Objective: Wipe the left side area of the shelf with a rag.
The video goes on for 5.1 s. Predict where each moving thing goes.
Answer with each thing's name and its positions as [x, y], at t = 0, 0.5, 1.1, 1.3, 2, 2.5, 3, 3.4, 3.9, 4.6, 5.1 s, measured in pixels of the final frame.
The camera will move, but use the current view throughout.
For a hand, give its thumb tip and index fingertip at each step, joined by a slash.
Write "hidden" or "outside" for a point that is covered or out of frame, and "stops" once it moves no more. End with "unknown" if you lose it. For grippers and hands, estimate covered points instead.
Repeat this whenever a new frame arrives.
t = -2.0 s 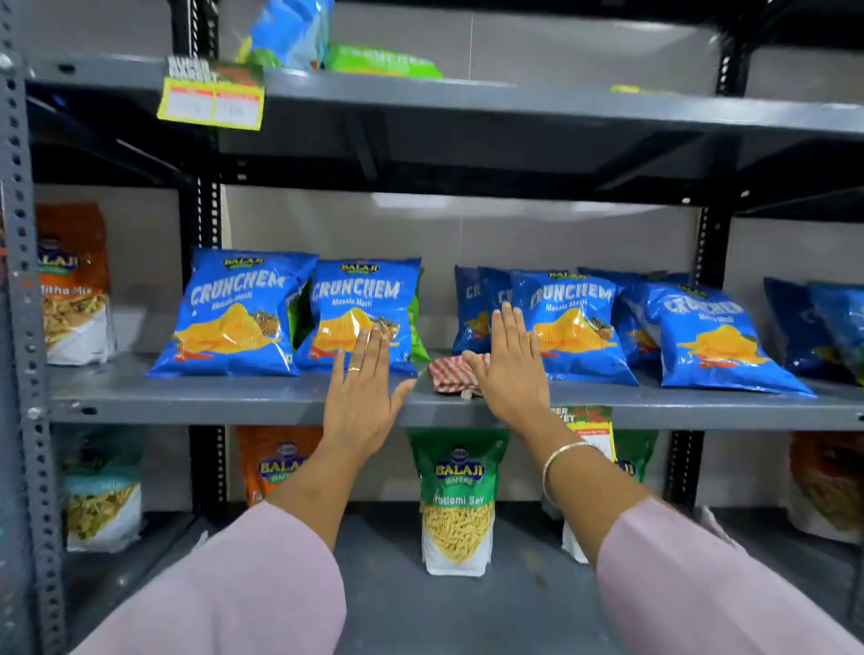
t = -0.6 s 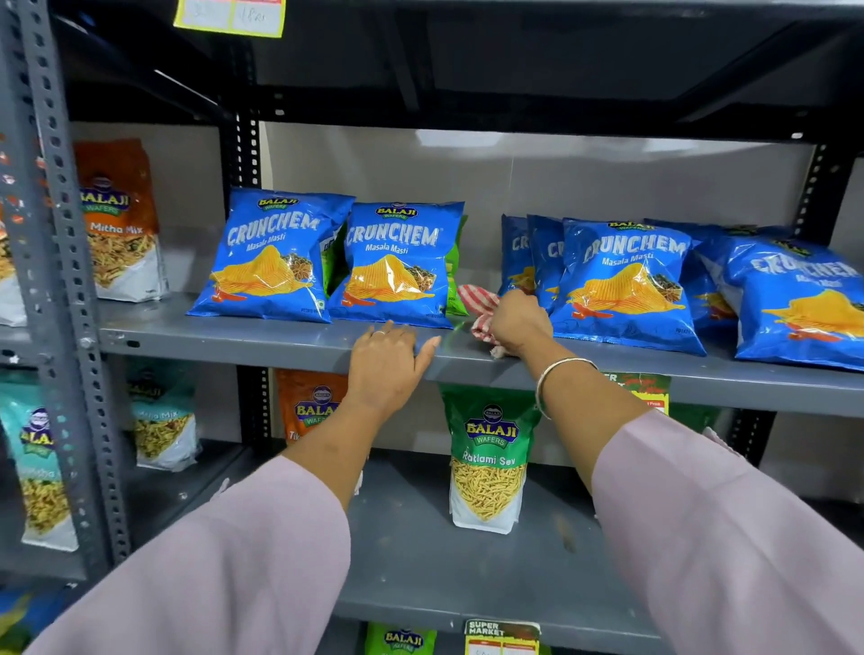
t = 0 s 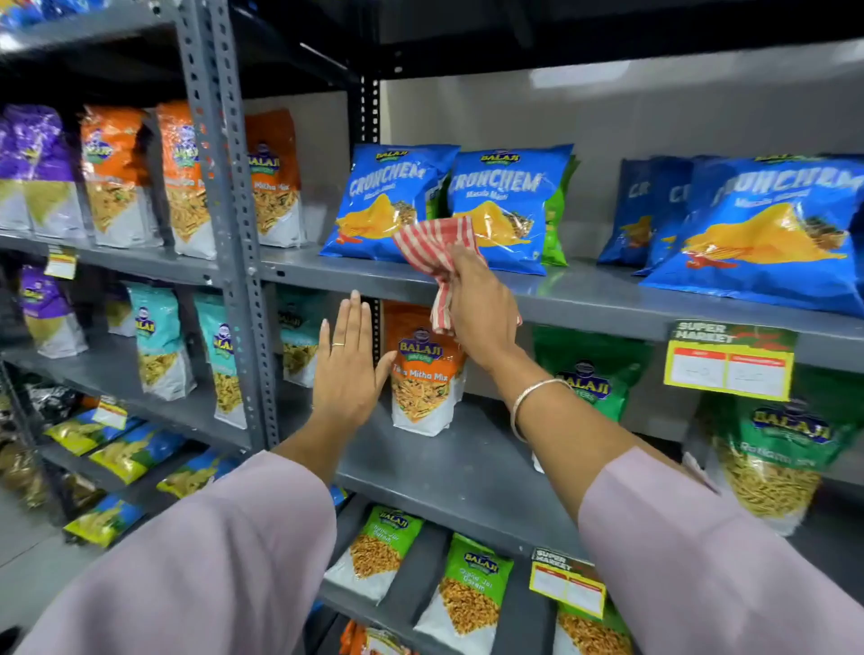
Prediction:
red and white checked rag: [437, 259] [361, 352] [366, 445] [347, 434] [379, 377] [341, 429] [333, 429] [326, 440] [355, 410] [380, 392] [352, 422]
left hand: [391, 347]/[359, 310] [296, 369]/[280, 333] [293, 354]/[270, 317] [292, 352]/[267, 317] [294, 341]/[271, 309] [292, 355]/[267, 318] stops
right hand: [463, 274]/[456, 240] [369, 366]/[368, 342] [344, 443]/[367, 425] [332, 434]/[344, 414] [370, 370]/[388, 368] [329, 422]/[329, 408] [325, 427]/[314, 424] [312, 440]/[323, 420] [334, 409]/[346, 391] [354, 391]/[377, 382] [308, 409]/[320, 389]

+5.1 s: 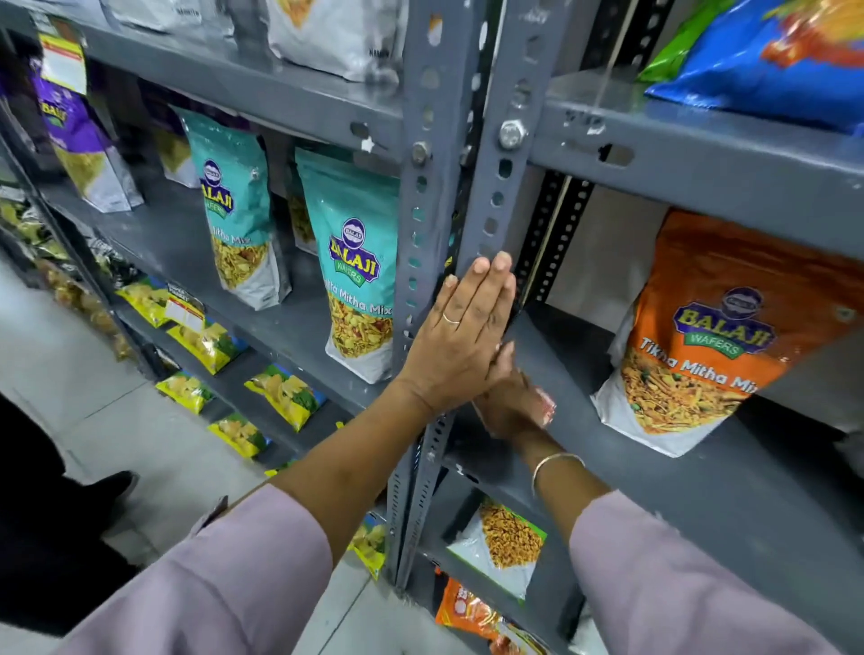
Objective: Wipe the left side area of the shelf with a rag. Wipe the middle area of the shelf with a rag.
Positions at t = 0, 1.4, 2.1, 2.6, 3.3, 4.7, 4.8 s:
red and white checked rag: [535, 402] [665, 521] [795, 501] [751, 420] [798, 617] [749, 402] [742, 403]
left hand: [509, 330]/[510, 263] [596, 509]/[570, 449] [644, 518]/[592, 485] [623, 531]/[590, 485] [628, 532]/[592, 482] [622, 531]/[593, 484] [621, 530]/[591, 484]
right hand: [476, 378]/[489, 342] [644, 534]/[659, 501] [771, 505]/[807, 479] [739, 426]/[738, 406] [816, 631]/[771, 593] [726, 398]/[729, 374] [720, 402]/[717, 377]

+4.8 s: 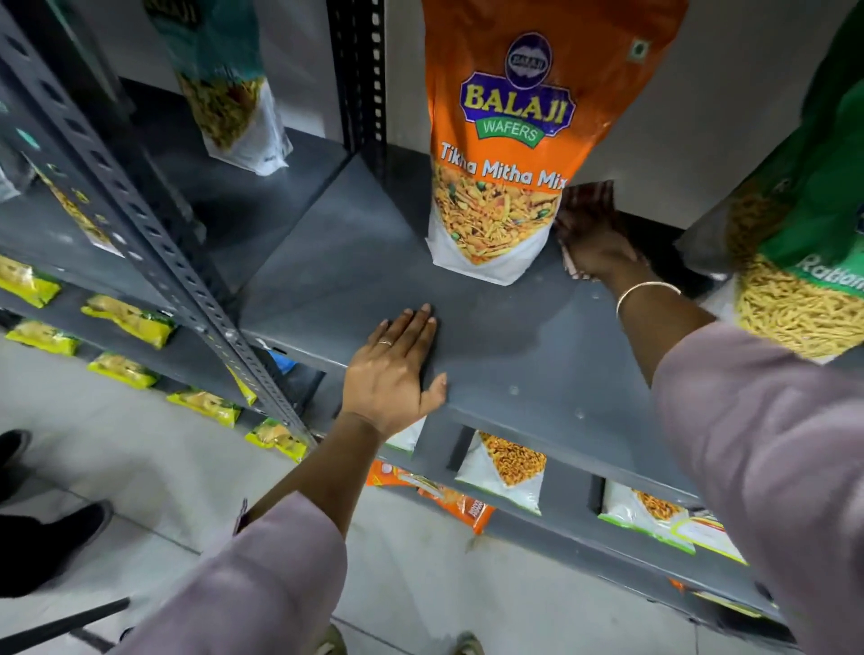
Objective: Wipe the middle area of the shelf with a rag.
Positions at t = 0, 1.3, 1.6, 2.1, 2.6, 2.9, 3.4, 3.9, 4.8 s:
red and white checked rag: [585, 216] [669, 407] [528, 367] [677, 410] outside outside [859, 342] [844, 340] outside
left hand: [440, 367]/[421, 329] [440, 372]/[423, 329] [438, 368]/[419, 331] [610, 416]/[551, 362] outside/[737, 440] [830, 500]/[718, 457] [788, 503]/[726, 447] [785, 499]/[728, 439] [788, 505]/[723, 450]
right hand: [562, 219]/[564, 194] [641, 413]/[671, 377] [518, 384]/[530, 340] [658, 433]/[667, 386] outside outside [841, 336]/outside [838, 300]/[826, 289] outside

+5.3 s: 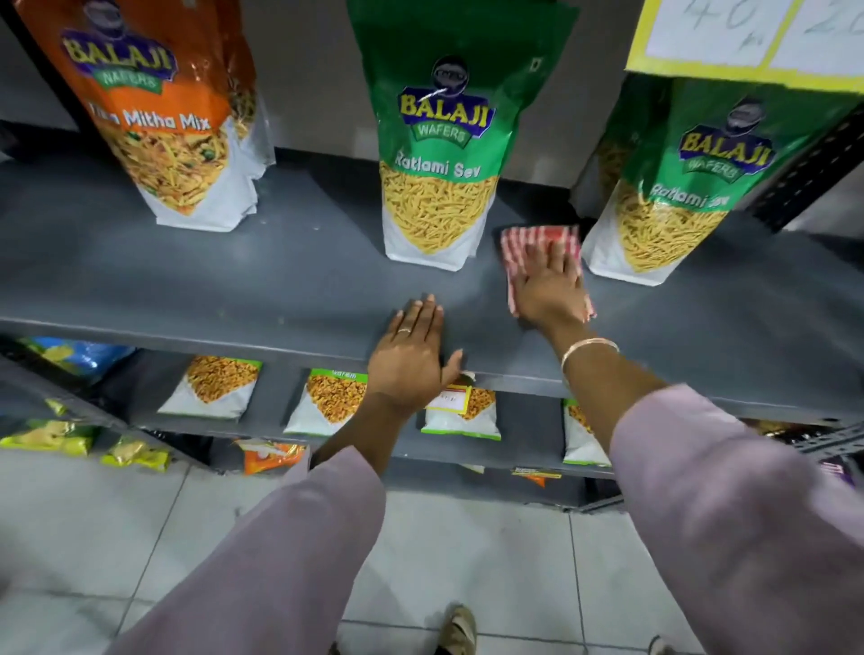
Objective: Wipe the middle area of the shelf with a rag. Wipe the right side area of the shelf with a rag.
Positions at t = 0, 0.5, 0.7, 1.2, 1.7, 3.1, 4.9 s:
red and white checked rag: [543, 261] [522, 225] [505, 211] [504, 279] [501, 333] [808, 355] [810, 445]
left hand: [456, 350]/[430, 321] [448, 368]/[424, 339] [442, 362]/[419, 333] [441, 368]/[418, 342] [441, 374]/[416, 353] [718, 383]/[635, 328] [666, 378]/[624, 339]
right hand: [519, 265]/[536, 238] [481, 207]/[491, 238] [476, 214]/[487, 217] [497, 298]/[485, 265] [491, 358]/[496, 323] [780, 365]/[815, 332] [802, 444]/[766, 434]

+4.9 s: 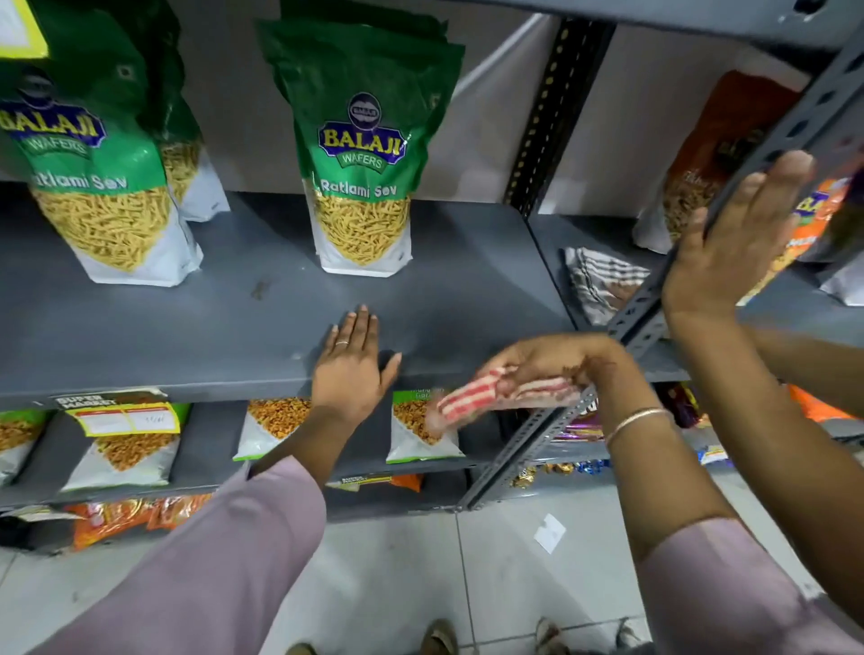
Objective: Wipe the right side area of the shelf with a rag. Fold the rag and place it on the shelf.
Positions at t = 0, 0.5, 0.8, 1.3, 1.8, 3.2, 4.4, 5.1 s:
red and white checked rag: [493, 396] [482, 331] [477, 301] [470, 259] [431, 234] [469, 306] [217, 248] hidden
left hand: [394, 350]/[365, 317] [394, 354]/[364, 331] [393, 353]/[365, 328] [393, 353]/[366, 330] [391, 354]/[366, 333] [401, 340]/[366, 335] [171, 218]/[193, 179] unknown

